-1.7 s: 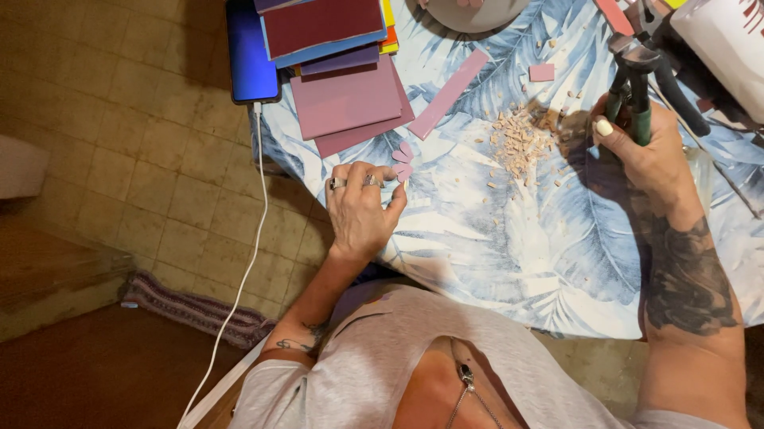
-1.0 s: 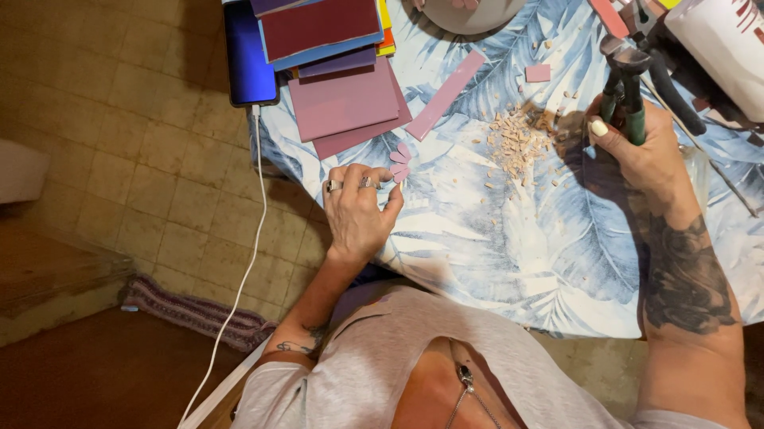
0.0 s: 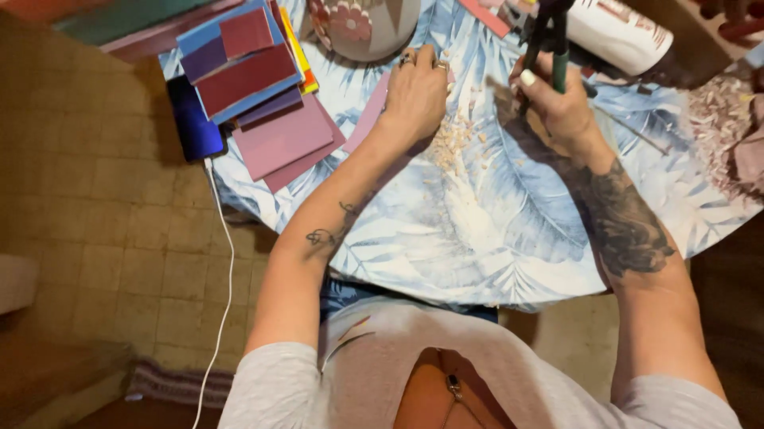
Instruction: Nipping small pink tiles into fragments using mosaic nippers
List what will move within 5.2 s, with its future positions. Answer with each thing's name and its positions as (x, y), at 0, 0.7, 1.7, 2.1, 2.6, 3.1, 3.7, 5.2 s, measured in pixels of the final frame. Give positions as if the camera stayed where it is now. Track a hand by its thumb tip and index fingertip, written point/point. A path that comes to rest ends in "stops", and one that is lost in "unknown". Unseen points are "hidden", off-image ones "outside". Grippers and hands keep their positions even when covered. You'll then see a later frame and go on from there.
green-handled mosaic nippers: (548, 33) (509, 82) (486, 102) (488, 100) stops
left hand: (437, 86)/(436, 80) (435, 67)/(437, 49) (442, 76)/(443, 58) stops
right hand: (519, 76)/(514, 76) (522, 116)/(513, 82) (510, 127)/(509, 96) (508, 124)/(512, 98) (506, 115)/(517, 103) (509, 121)/(506, 89) stops

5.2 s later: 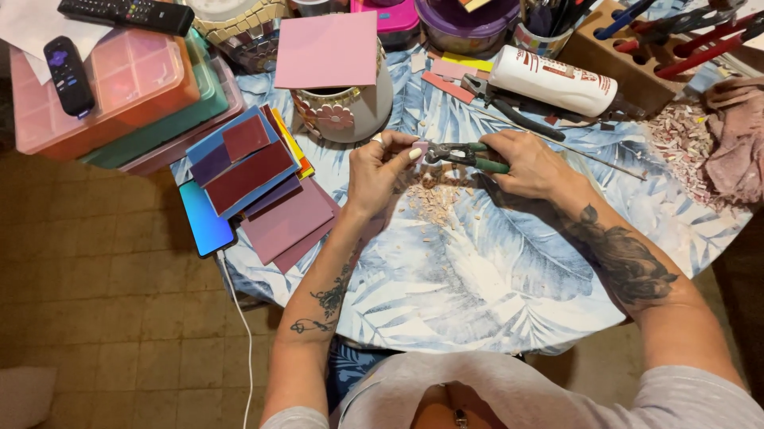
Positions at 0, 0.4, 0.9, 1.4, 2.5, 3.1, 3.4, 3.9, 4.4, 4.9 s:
right hand: (489, 173)/(480, 144) (493, 177)/(478, 144) (488, 173)/(485, 155) (484, 169)/(497, 163) (488, 169)/(490, 160) (489, 177)/(479, 147) (487, 176)/(480, 151) stops

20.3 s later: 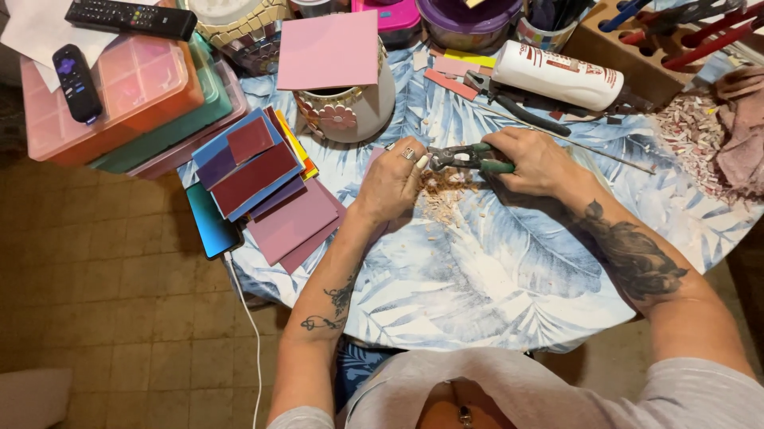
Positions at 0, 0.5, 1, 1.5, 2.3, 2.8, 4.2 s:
green-handled mosaic nippers: (470, 157) (471, 157) (470, 159) (470, 158) (469, 159) (469, 157) (490, 114)
small pink tile piece: (427, 157) (427, 157) (427, 159) (426, 158) (426, 159) (425, 154) (407, 142)
left hand: (425, 159)/(422, 166) (426, 160)/(421, 168) (424, 160)/(420, 168) (424, 160)/(419, 167) (424, 160)/(420, 168) (420, 155)/(421, 165) (399, 139)/(409, 125)
right hand: (498, 172)/(485, 144) (495, 174)/(484, 145) (494, 174)/(490, 156) (495, 173)/(482, 146) (493, 170)/(490, 156) (496, 173)/(482, 142) (483, 151)/(475, 150)

